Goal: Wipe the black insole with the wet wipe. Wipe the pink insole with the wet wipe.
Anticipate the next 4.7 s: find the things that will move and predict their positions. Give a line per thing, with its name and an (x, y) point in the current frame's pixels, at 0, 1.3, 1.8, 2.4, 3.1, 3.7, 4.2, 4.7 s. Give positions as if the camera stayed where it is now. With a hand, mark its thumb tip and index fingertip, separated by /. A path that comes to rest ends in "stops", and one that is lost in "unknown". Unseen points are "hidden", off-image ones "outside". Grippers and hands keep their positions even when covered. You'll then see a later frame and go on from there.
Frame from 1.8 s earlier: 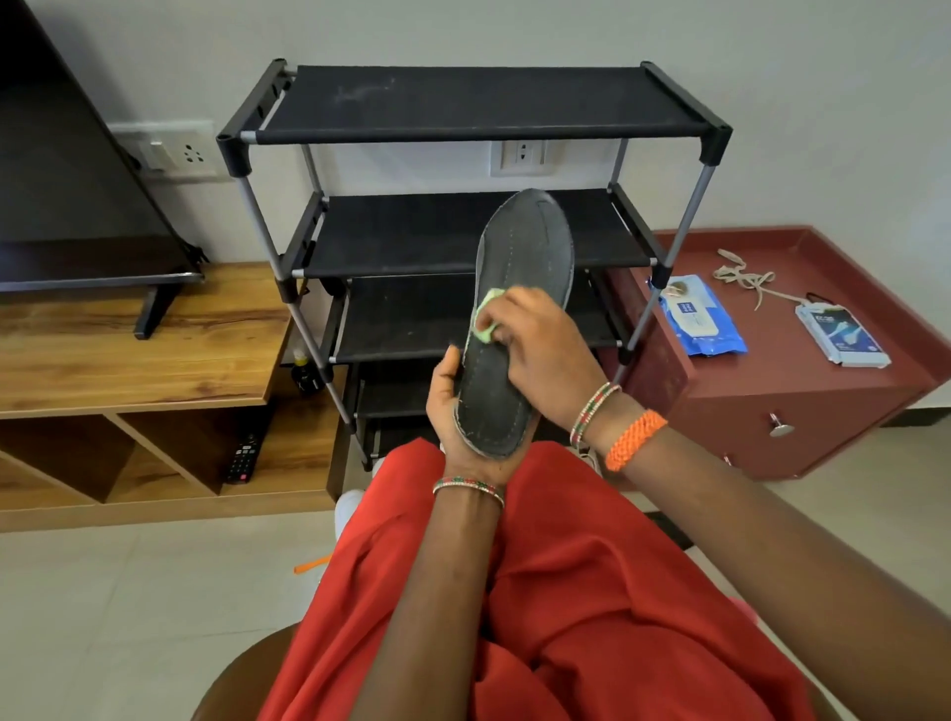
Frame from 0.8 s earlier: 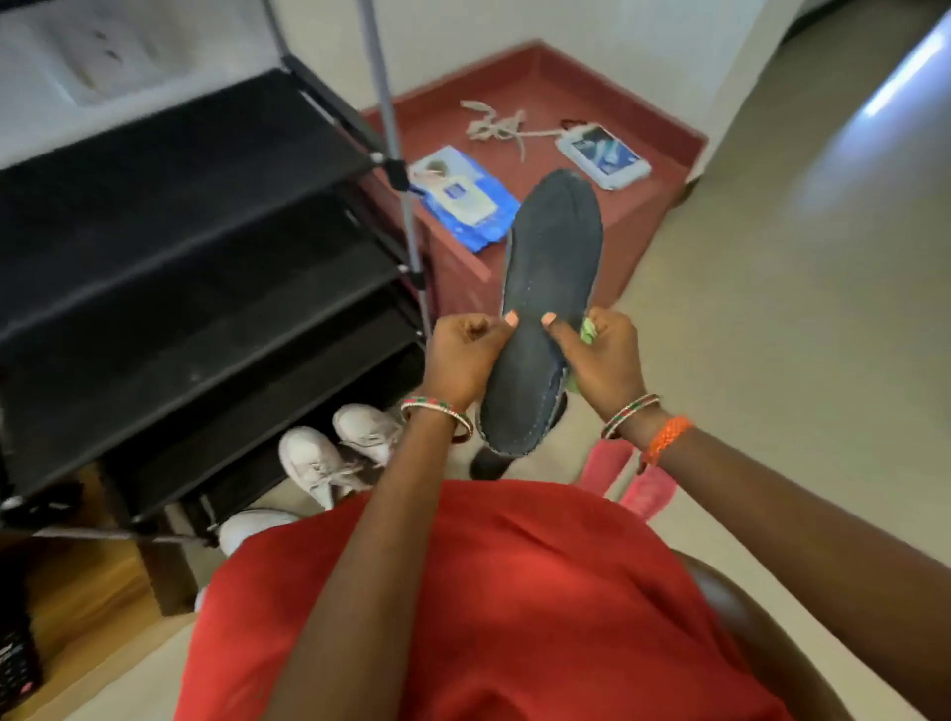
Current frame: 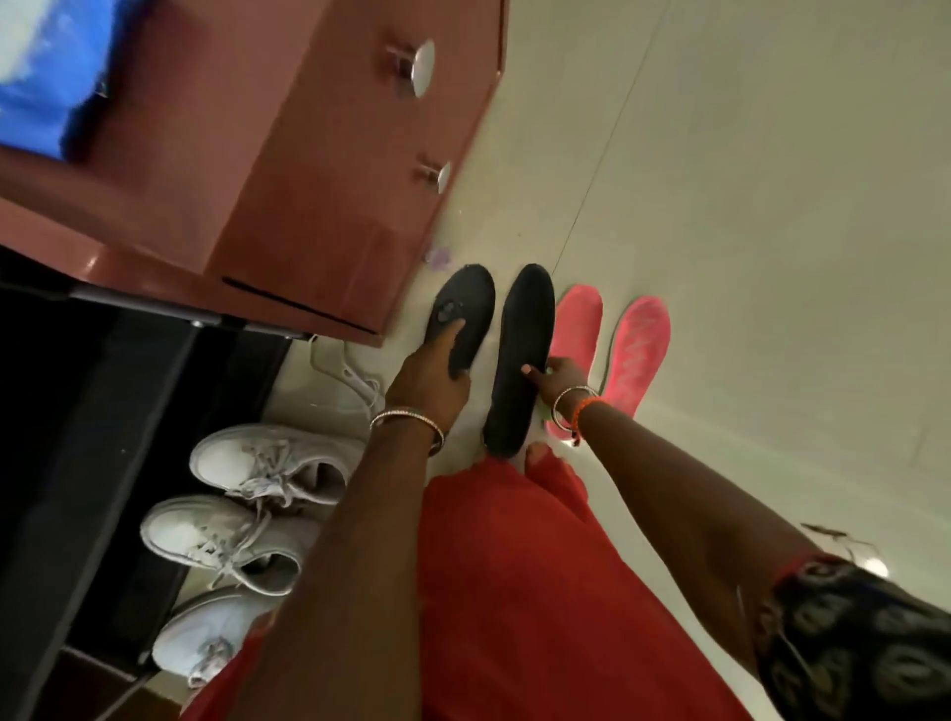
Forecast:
black insole: (520, 357) (536, 377) stops
pink insole: (574, 345) (618, 287) hidden hidden hidden hidden hidden hidden
left hand: (459, 370)/(459, 318) (447, 311)/(406, 235) unknown
right hand: (521, 367)/(534, 376) (626, 294)/(620, 314) unknown

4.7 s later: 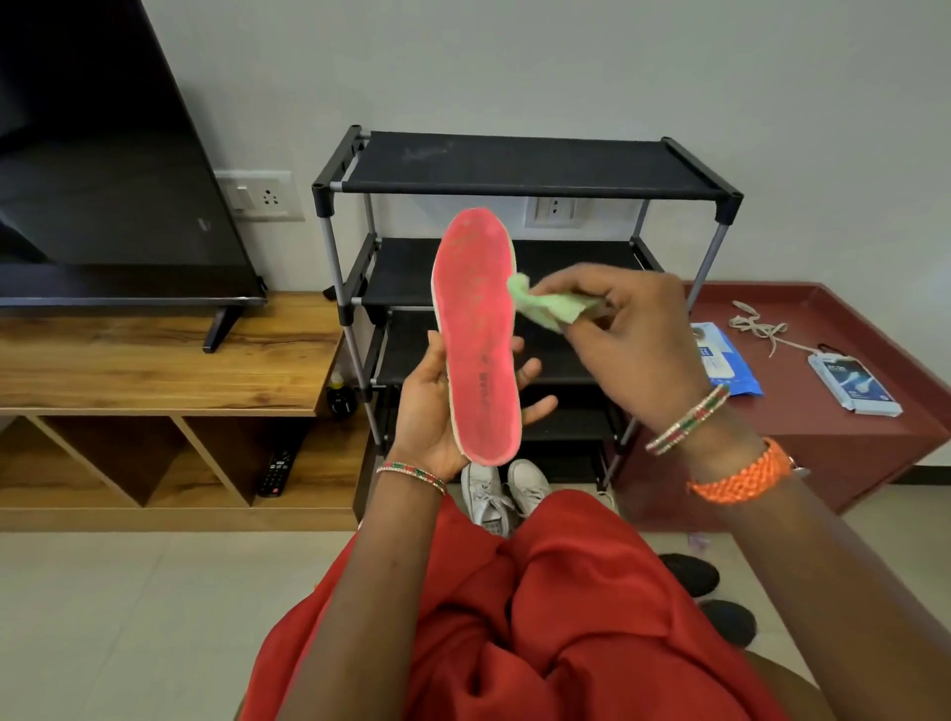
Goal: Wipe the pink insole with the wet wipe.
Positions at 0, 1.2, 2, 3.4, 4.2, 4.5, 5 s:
pink insole: (478, 336) (478, 375) (467, 338) (421, 350) (444, 394) (435, 371) (452, 371)
green wet wipe: (551, 306) (504, 467) (469, 405) (478, 386) (470, 420) (462, 415) (485, 428)
left hand: (442, 335)/(506, 328) (460, 380)/(531, 380) (448, 345)/(493, 329) (460, 381)/(493, 363) (402, 382)/(523, 359) (404, 380)/(501, 352) (411, 377)/(490, 352)
right hand: (557, 311)/(527, 285) (506, 488)/(485, 459) (484, 424)/(459, 413) (481, 400)/(471, 382) (480, 433)/(462, 436) (474, 435)/(453, 430) (494, 451)/(476, 452)

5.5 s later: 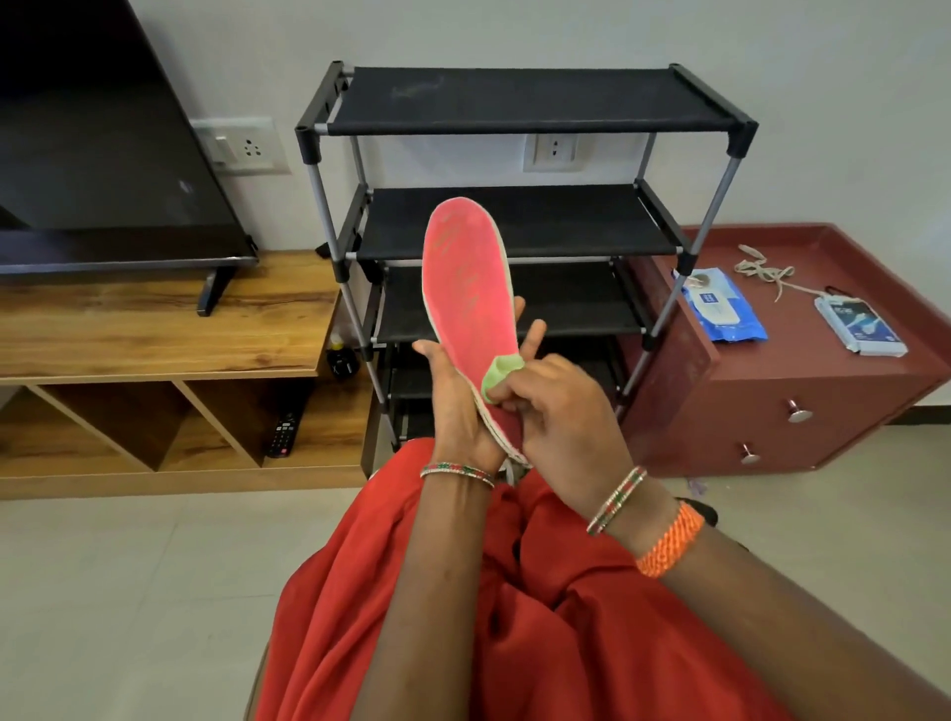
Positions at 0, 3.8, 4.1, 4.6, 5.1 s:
green wet wipe: (501, 375) (529, 356) (487, 350) (479, 349) (484, 305)
left hand: (428, 331)/(526, 306) (445, 330)/(490, 322) (438, 317)/(515, 313) (440, 316)/(522, 301) (472, 325)/(513, 310)
right hand: (513, 399)/(495, 402) (543, 357)/(520, 329) (514, 355)/(493, 361) (494, 345)/(476, 346) (499, 319)/(487, 318)

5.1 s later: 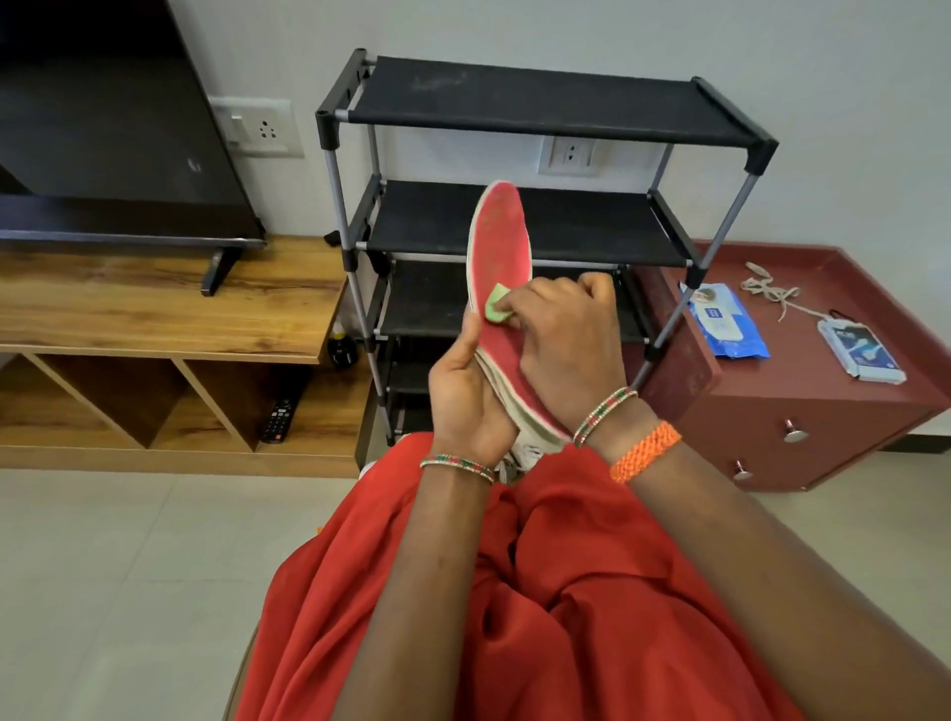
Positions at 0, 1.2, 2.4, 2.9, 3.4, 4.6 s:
pink insole: (499, 327) (485, 421) (500, 417) (500, 403) (509, 395) (521, 420)
green wet wipe: (498, 303) (465, 373) (493, 366) (508, 355) (515, 330) (523, 337)
left hand: (484, 322)/(526, 310) (443, 326)/(521, 321) (449, 325)/(524, 317) (459, 327)/(535, 326) (475, 332)/(546, 327) (479, 315)/(550, 328)
right hand: (512, 318)/(500, 317) (476, 385)/(452, 378) (526, 401)/(496, 378) (492, 402)/(508, 352) (488, 389)/(511, 339) (542, 323)/(543, 321)

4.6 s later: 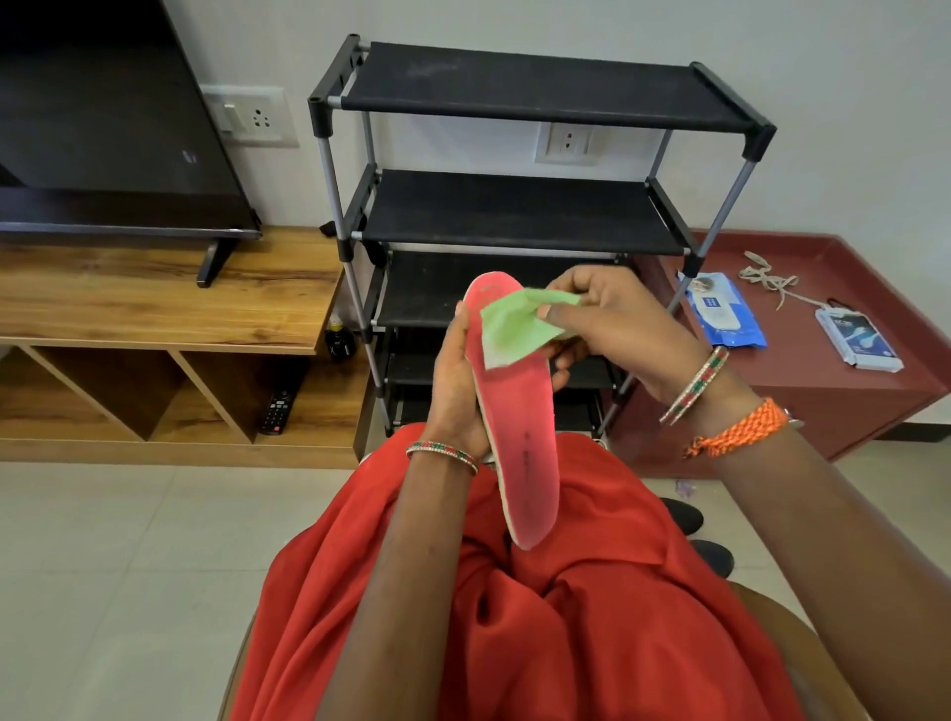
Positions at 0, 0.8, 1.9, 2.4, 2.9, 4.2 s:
pink insole: (516, 407) (539, 413) (536, 418) (549, 438) (546, 429) (546, 426)
green wet wipe: (517, 324) (527, 301) (564, 324) (508, 315) (517, 288) (566, 257)
left hand: (473, 303)/(545, 315) (478, 310)/(552, 319) (492, 322)/(557, 324) (504, 321)/(550, 321) (477, 298)/(559, 322) (525, 307)/(568, 288)
right hand: (536, 311)/(537, 308) (534, 338)/(516, 332) (556, 315)/(555, 307) (515, 312)/(508, 300) (532, 293)/(528, 289) (592, 271)/(582, 245)

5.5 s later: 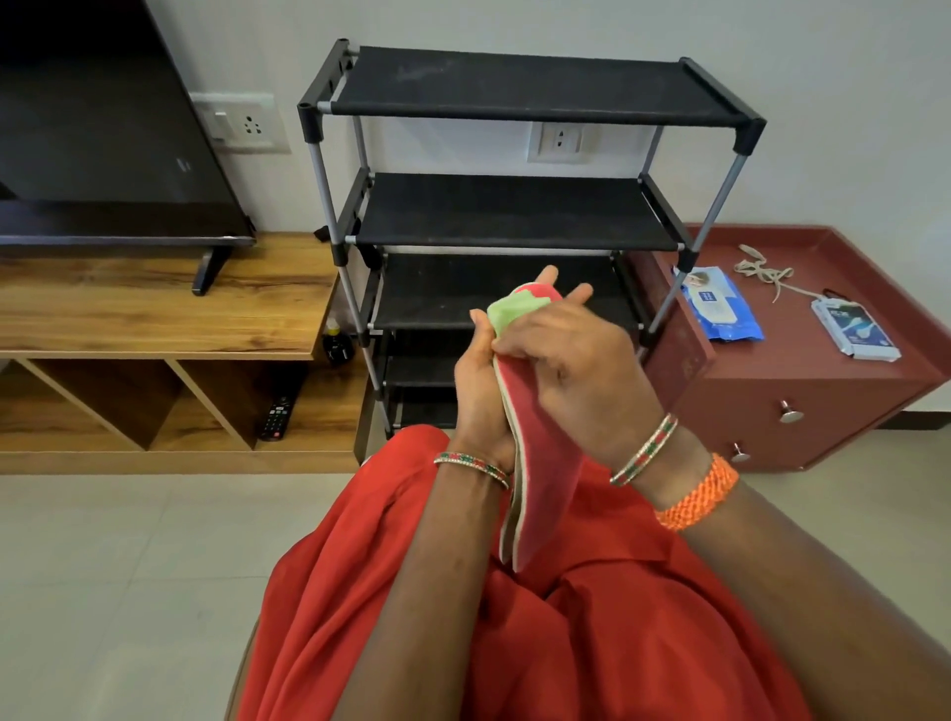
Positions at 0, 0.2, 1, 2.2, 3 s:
pink insole: (538, 428) (550, 420) (534, 425) (529, 411) (513, 400)
green wet wipe: (516, 311) (566, 274) (531, 306) (528, 273) (579, 265)
left hand: (482, 309)/(549, 295) (498, 309)/(583, 319) (503, 320)/(572, 317) (479, 320)/(545, 319) (448, 312)/(514, 307)
right hand: (527, 343)/(499, 346) (586, 300)/(551, 300) (560, 337)/(542, 328) (549, 287)/(533, 270) (559, 242)/(580, 248)

